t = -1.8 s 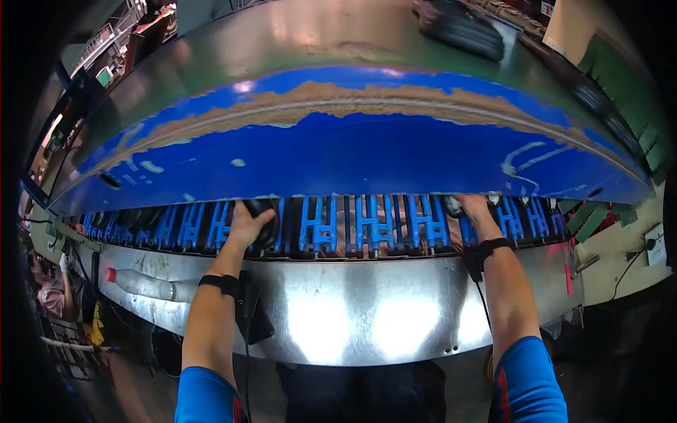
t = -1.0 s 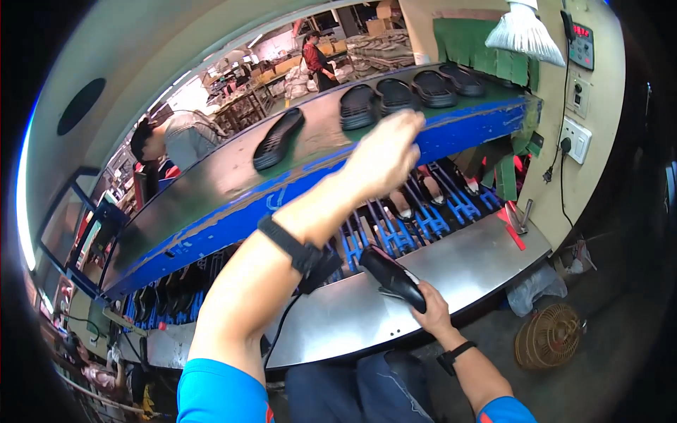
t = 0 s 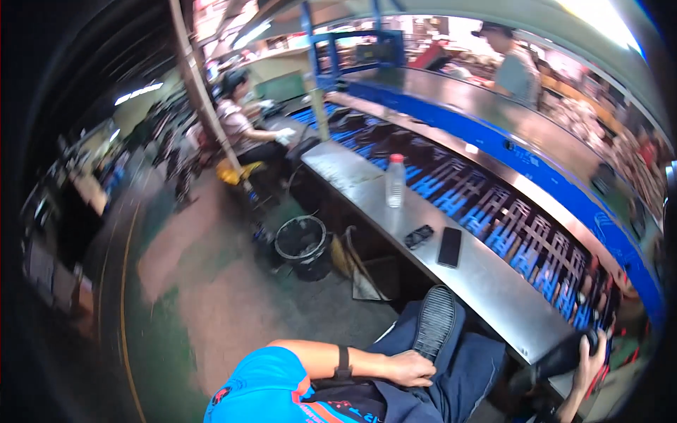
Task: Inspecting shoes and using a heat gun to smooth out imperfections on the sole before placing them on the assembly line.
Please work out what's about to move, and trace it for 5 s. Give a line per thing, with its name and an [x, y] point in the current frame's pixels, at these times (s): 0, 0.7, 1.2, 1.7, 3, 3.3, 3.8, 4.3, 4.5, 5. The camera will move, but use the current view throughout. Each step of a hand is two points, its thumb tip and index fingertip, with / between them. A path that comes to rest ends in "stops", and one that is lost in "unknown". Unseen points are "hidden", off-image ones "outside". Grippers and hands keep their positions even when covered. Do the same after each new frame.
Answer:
black shoe upper on last: [563, 357] [483, 370] [484, 369] [480, 388] [441, 392] [440, 393] [456, 388] [481, 393] [481, 390] [492, 360]
black rubber sole: [435, 323] [420, 329] [430, 365] [426, 367] [481, 348] [482, 351] [471, 358] [499, 360] [499, 359] [508, 319]
left hand: [426, 384]/[423, 375] [435, 281]/[450, 282] [458, 321]/[476, 319] [445, 308]/[477, 318] [465, 340]/[486, 352] [463, 345]/[483, 357] [451, 390]/[486, 340] [473, 395]/[507, 341] [478, 376]/[514, 337] [486, 378]/[497, 300]
right hand: [583, 343]/[593, 330] [482, 339]/[480, 330] [470, 334]/[458, 322] [487, 369]/[468, 350] [469, 395]/[449, 374] [468, 396]/[446, 376] [474, 395]/[449, 374] [505, 388]/[486, 365] [502, 388]/[477, 364] [504, 366]/[487, 344]

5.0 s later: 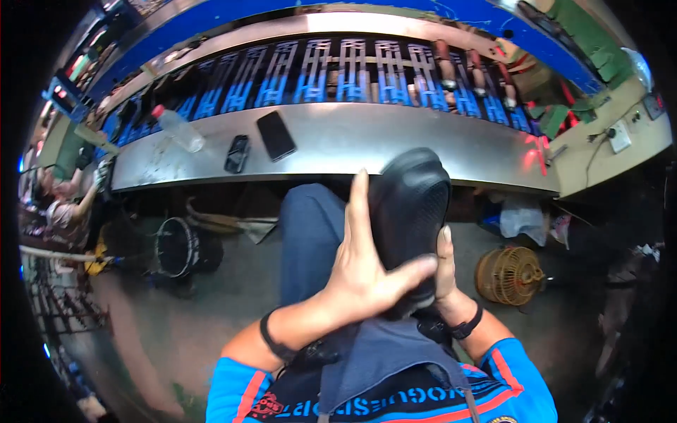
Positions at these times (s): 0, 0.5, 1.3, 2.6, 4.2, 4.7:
black shoe upper on last: [413, 233] [324, 258] [339, 277] [380, 229] [399, 247] [366, 237]
black rubber sole: [389, 180] [361, 224] [365, 245] [387, 249] hidden [371, 183]
left hand: [425, 260]/[353, 166] [304, 228]/[334, 197] [353, 227]/[331, 182] [397, 298]/[401, 290] [403, 241]/[408, 198] [382, 219]/[353, 182]
right hand: [435, 225]/[394, 211] [370, 243]/[375, 189] [365, 263]/[366, 202] [407, 271]/[414, 267] [438, 235]/[404, 215] [387, 206]/[386, 177]

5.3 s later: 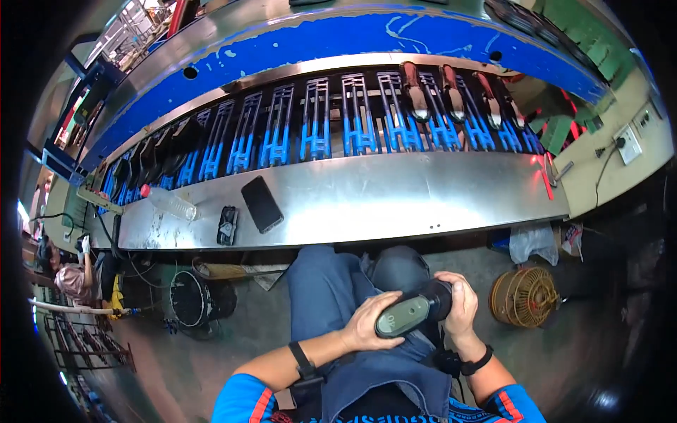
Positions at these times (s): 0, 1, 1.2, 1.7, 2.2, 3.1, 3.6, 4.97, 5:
black shoe upper on last: [415, 309] [286, 150] [266, 124] [266, 124] hidden hidden hidden hidden hidden
black shoe upper on last: [416, 92] [421, 131] [414, 168] [429, 218] [426, 353] [442, 328] [411, 391] [381, 404] [380, 406]
black rubber sole: outside outside outside [341, 317] [310, 306] [353, 360] [365, 346] [346, 370] [345, 372]
left hand: [401, 340]/[399, 295] [322, 104]/[336, 87] [301, 4]/outside [362, 374]/[356, 371] [276, 254]/[267, 243] [280, 323]/[331, 311] [304, 320]/[367, 316] [329, 355]/[375, 339] [329, 358]/[374, 341]
right hand: [457, 279]/[439, 275] [448, 151]/[438, 147] [427, 219]/[444, 197] [437, 202]/[455, 175] [412, 314]/[413, 295] [453, 310]/[421, 300] [418, 367]/[402, 374] [415, 381]/[373, 355] [415, 382]/[372, 355]

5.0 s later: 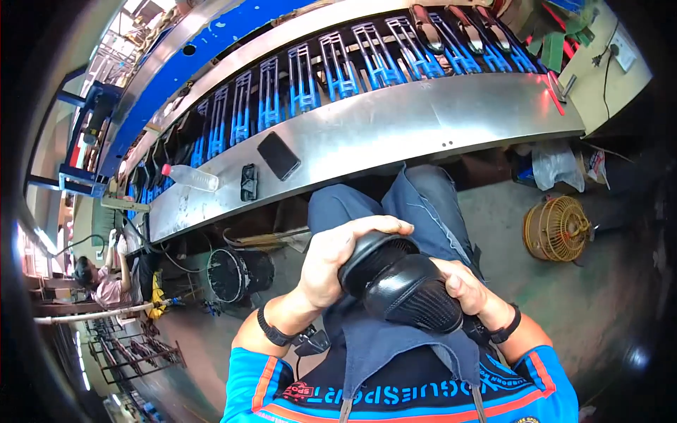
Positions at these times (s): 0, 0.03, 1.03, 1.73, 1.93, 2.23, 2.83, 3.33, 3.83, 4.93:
black shoe upper on last: [413, 294] [412, 295] [417, 300] [427, 290] [434, 286] [465, 260] [455, 273] [367, 238] [349, 274] [371, 241]
black rubber sole: [370, 259] [369, 263] [383, 279] [398, 264] [407, 255] [428, 226] [433, 234] [394, 206] [361, 240] [390, 199]
left hand: [347, 235]/[399, 226] [348, 239]/[398, 230] [359, 270]/[408, 254] [413, 304]/[402, 240] [417, 293]/[390, 233] [438, 288]/[419, 212] [419, 272]/[427, 215] [356, 221]/[365, 192] [296, 247]/[349, 213] [320, 194]/[350, 191]
right hand: [451, 282]/[406, 269] [451, 283]/[405, 270] [445, 281]/[418, 285] [458, 267]/[415, 273] [460, 262]/[417, 267] [485, 232]/[438, 228] [477, 239]/[431, 233] [380, 283]/[407, 221] [358, 254]/[342, 204] [404, 283]/[387, 282]

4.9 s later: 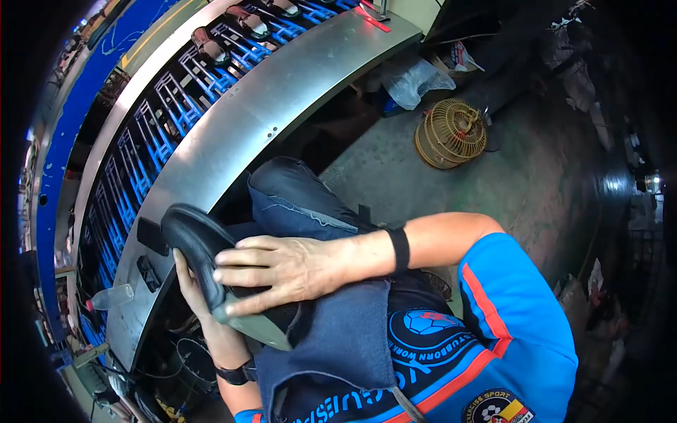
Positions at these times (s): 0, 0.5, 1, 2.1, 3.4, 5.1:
black shoe upper on last: [227, 277] [252, 256] [257, 245] [249, 242] [221, 282] [113, 197]
black rubber sole: [217, 233] [242, 231] [259, 276] [215, 208] [202, 250] hidden
black shoe upper on last: [209, 47] [209, 47] [209, 47] [209, 47] [209, 47] [197, 127]
left hand: [178, 260]/[200, 241] [180, 242]/[196, 223] [284, 328]/[282, 318] [212, 220]/[206, 209] [172, 278]/[194, 247] unknown
right hand: [270, 299]/[232, 317] [219, 215]/[217, 203] [293, 316]/[286, 306] [217, 216]/[219, 189] [235, 284]/[215, 245] [236, 147]/[232, 114]

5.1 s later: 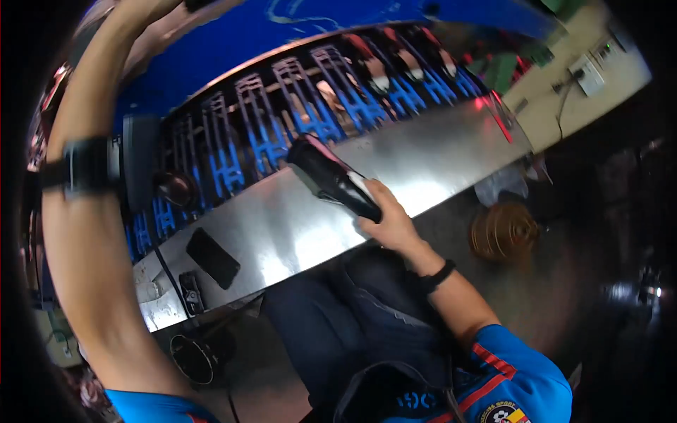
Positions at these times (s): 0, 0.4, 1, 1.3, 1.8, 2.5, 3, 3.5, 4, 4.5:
black shoe upper on last: [333, 178] [380, 213] [483, 392] [491, 397] [441, 342] [447, 422] outside outside outside outside
black rubber sole: hidden [134, 38] [322, 335] [313, 324] [333, 362] [342, 383] [335, 415] [342, 418] [349, 418] [356, 388]
left hand: outside [117, 228]/[105, 203] [332, 348]/[323, 346] [265, 279]/[255, 269] [255, 340]/[295, 310] [289, 397]/[347, 351] [314, 417]/[354, 378] [323, 422]/[358, 385] outside/[363, 386] [381, 419]/[360, 396]
right hand: [362, 215]/[369, 177] [367, 228]/[369, 191] [399, 322]/[395, 294] [416, 334]/[399, 305] [420, 290]/[389, 298] [409, 371]/[391, 376] [406, 388]/[372, 378] [412, 390]/[370, 372] [406, 386]/[383, 380] [415, 374]/[381, 372]

